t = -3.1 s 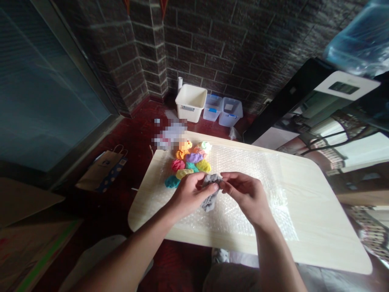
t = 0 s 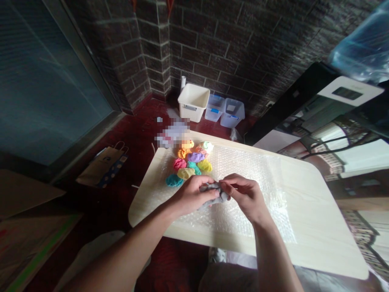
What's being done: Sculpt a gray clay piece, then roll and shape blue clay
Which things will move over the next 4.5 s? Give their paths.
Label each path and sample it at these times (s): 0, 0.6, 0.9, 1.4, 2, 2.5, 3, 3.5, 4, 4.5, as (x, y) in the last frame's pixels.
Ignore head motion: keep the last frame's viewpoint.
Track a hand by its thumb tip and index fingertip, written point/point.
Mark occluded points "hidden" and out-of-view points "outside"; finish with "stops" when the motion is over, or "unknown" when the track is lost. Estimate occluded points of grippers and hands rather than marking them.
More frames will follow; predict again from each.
gray clay piece: (215, 195) (214, 196) (216, 198) (218, 191) (220, 186) (220, 183) (220, 183) (223, 181) (224, 176) (238, 169)
left hand: (221, 193)/(220, 192) (220, 192)/(221, 194) (218, 189)/(213, 200) (216, 179)/(217, 184) (219, 178)/(219, 175) (219, 191)/(220, 176) (221, 189)/(220, 175) (221, 188)/(219, 169) (216, 174)/(215, 165) (204, 162)/(208, 164)
right hand: (223, 185)/(220, 186) (223, 192)/(216, 189) (222, 187)/(220, 192) (230, 179)/(225, 180) (221, 195)/(221, 180) (219, 193)/(221, 178) (221, 193)/(222, 178) (228, 192)/(229, 175) (235, 185)/(235, 171) (251, 173)/(250, 167)

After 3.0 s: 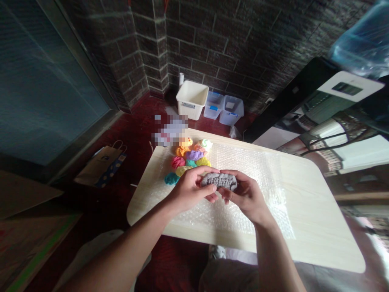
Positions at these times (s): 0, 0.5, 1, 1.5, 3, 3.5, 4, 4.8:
gray clay piece: (219, 181) (222, 178) (221, 174) (235, 167) hidden hidden (310, 174) (308, 172)
left hand: (220, 187)/(219, 173) (220, 186)/(218, 167) (214, 172)/(214, 162) (203, 160)/(206, 162) (211, 172)/(210, 171) (210, 174)/(208, 173) (171, 150)/(174, 153) (201, 183)/(204, 186)
right hand: (220, 191)/(221, 175) (227, 190)/(228, 173) (234, 182)/(234, 169) (250, 170)/(249, 165) unknown

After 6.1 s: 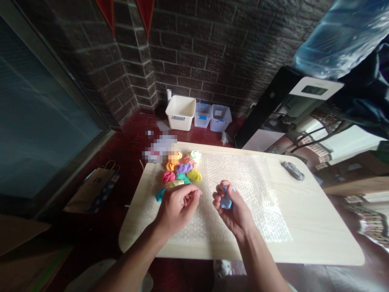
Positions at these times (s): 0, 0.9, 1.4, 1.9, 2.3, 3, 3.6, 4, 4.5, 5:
light blue clay piece: (226, 199) (202, 197) (201, 204) (192, 200) (195, 201) (211, 188) (209, 190) (210, 193) stops
left hand: (199, 191)/(201, 199) (215, 199)/(214, 191) (211, 191)/(211, 205) (201, 180)/(192, 201) (193, 176)/(195, 205) (211, 191)/(211, 195) (206, 194)/(205, 204) (210, 197)/(211, 201) (212, 195)/(214, 190) (213, 200)/(212, 187)
right hand: (228, 186)/(223, 186) (221, 189)/(203, 190) (226, 183)/(210, 184) (219, 185)/(204, 189) (208, 193)/(198, 190) (208, 193)/(211, 182) (213, 193)/(212, 183) (216, 195)/(216, 187) (216, 195)/(212, 183) (212, 197)/(214, 191)

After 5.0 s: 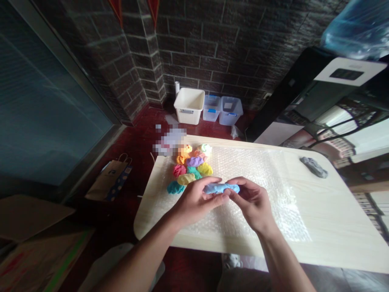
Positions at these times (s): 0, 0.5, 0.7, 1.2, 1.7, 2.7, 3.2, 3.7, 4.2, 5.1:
light blue clay piece: (222, 189) (221, 189) (221, 188) (221, 189) (221, 190) (213, 184) (204, 187) (197, 194) (196, 187) (216, 186)
left hand: (227, 195)/(225, 182) (222, 193)/(223, 188) (226, 193)/(223, 181) (224, 192)/(225, 188) (221, 189)/(219, 182) (213, 177)/(212, 167) (205, 168)/(210, 174) (192, 158)/(198, 173) (195, 164)/(202, 174) (225, 189)/(224, 199)
right hand: (226, 192)/(227, 185) (223, 194)/(224, 184) (224, 194)/(226, 185) (223, 193)/(220, 185) (227, 191)/(222, 184) (214, 195)/(216, 190) (202, 202)/(203, 205) (192, 209)/(196, 216) (204, 194)/(195, 212) (229, 185)/(218, 185)

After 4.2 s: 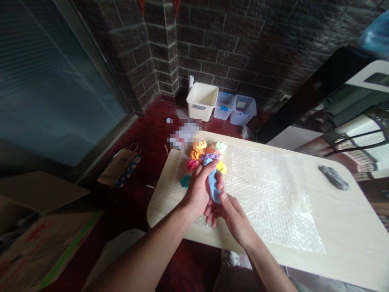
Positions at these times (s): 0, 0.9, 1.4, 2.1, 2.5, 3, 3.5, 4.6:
light blue clay piece: (213, 183) (233, 185) (241, 186) (235, 190) (234, 192) (236, 192) (231, 188) (230, 191)
left hand: (216, 160)/(220, 172) (244, 189)/(240, 199) (240, 190)/(235, 205) (240, 192)/(240, 192) (241, 195)/(236, 202) (239, 191)/(234, 205) (238, 190)/(236, 198) (239, 196)/(234, 190)
right hand: (221, 191)/(210, 208) (248, 185)/(235, 184) (244, 185)/(238, 180) (240, 191)/(237, 183) (240, 190)/(235, 189) (242, 194)/(237, 187) (244, 190)/(240, 178) (238, 193)/(235, 188)

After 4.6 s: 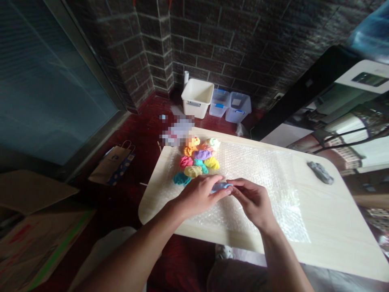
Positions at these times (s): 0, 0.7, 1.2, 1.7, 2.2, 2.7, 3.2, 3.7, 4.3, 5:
left hand: (230, 191)/(226, 186) (225, 191)/(223, 188) (223, 189)/(221, 192) (224, 190)/(220, 193) (226, 189)/(223, 194) (227, 188)/(225, 194) (229, 190)/(227, 197) (230, 192)/(231, 194) (229, 190)/(230, 192) (227, 190)/(225, 198)

